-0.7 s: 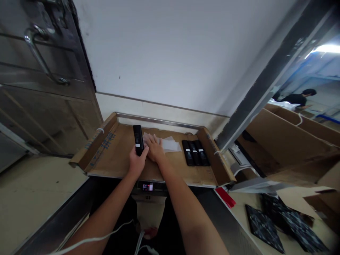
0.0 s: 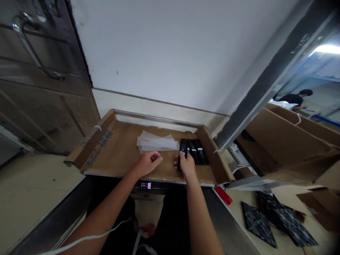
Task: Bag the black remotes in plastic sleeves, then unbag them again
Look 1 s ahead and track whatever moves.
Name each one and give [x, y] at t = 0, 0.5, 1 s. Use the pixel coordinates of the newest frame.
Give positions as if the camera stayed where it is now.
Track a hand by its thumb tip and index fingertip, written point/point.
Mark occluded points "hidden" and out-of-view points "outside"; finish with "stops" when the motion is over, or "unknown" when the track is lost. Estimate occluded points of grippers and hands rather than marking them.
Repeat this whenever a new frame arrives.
black remote: [182, 154] [175, 145] [179, 149]
right hand: [179, 150]/[178, 153] [173, 142]/[172, 144] [175, 155]/[178, 148]

